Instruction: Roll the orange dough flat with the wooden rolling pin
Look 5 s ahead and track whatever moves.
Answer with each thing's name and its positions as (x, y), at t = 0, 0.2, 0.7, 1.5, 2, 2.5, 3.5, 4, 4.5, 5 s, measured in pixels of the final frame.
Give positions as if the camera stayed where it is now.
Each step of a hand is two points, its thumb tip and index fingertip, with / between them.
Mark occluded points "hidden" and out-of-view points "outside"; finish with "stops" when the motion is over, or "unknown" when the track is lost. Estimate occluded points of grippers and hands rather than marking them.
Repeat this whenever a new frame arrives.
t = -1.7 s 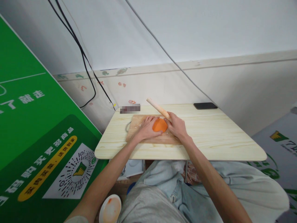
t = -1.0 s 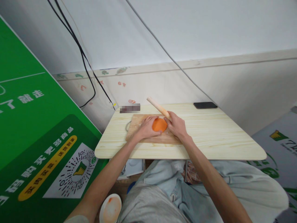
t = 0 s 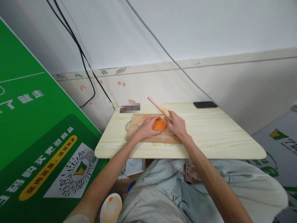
left hand: (161, 130)/(160, 118) (161, 131)/(162, 118) (161, 131)/(163, 124) (160, 131)/(164, 125) (161, 131)/(163, 127) (159, 131)/(162, 127) (161, 130)/(163, 127) (162, 129)/(164, 127) (161, 129)/(164, 128) (164, 129)/(164, 122)

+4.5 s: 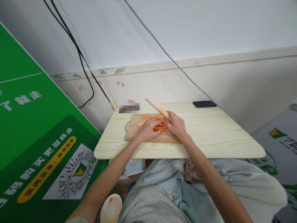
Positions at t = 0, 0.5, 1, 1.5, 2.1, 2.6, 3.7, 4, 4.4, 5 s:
left hand: (161, 129)/(164, 128) (163, 129)/(164, 122) (160, 129)/(162, 122) (163, 129)/(162, 122) (160, 132)/(163, 123) (161, 131)/(163, 123) (160, 130)/(162, 124) (161, 131)/(162, 124) (161, 133)/(162, 124) (162, 133)/(163, 121)

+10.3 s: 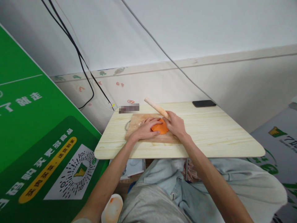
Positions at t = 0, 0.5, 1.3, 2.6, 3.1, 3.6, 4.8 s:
left hand: (159, 132)/(163, 123) (159, 133)/(163, 123) (160, 133)/(163, 123) (162, 131)/(163, 122) (164, 131)/(163, 120) stops

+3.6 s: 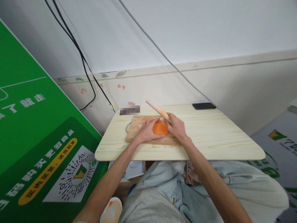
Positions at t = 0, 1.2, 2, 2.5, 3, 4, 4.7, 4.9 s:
wooden rolling pin: (161, 111) (161, 112) (159, 114) (158, 121) (159, 123) (159, 128) (158, 135) (158, 136)
left hand: (163, 135)/(160, 119) (163, 136)/(161, 121) (148, 119)/(148, 114) (148, 115)/(149, 114) (147, 118)/(151, 115) (148, 125)/(150, 121) (148, 135)/(148, 126) (147, 137)/(148, 128)
right hand: (166, 119)/(165, 114) (165, 120)/(165, 114) (165, 120)/(164, 115) (165, 124)/(163, 119) (166, 118)/(166, 117) (169, 123)/(171, 120) (171, 136)/(172, 126) (171, 138)/(173, 127)

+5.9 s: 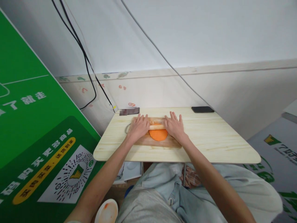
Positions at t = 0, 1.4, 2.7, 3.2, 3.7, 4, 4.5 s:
wooden rolling pin: (157, 127) (157, 130) (157, 138) (158, 130) (159, 125) (158, 127) (158, 129)
left hand: (147, 122)/(147, 115) (148, 124)/(149, 117) (147, 135)/(150, 127) (149, 123)/(150, 120) (148, 117)/(150, 114) (148, 119)/(151, 116) (148, 122)/(151, 119)
right hand: (166, 120)/(165, 116) (166, 125)/(167, 122) (168, 138)/(168, 129) (167, 124)/(166, 122) (166, 118)/(166, 115) (167, 121)/(167, 116) (169, 125)/(170, 117)

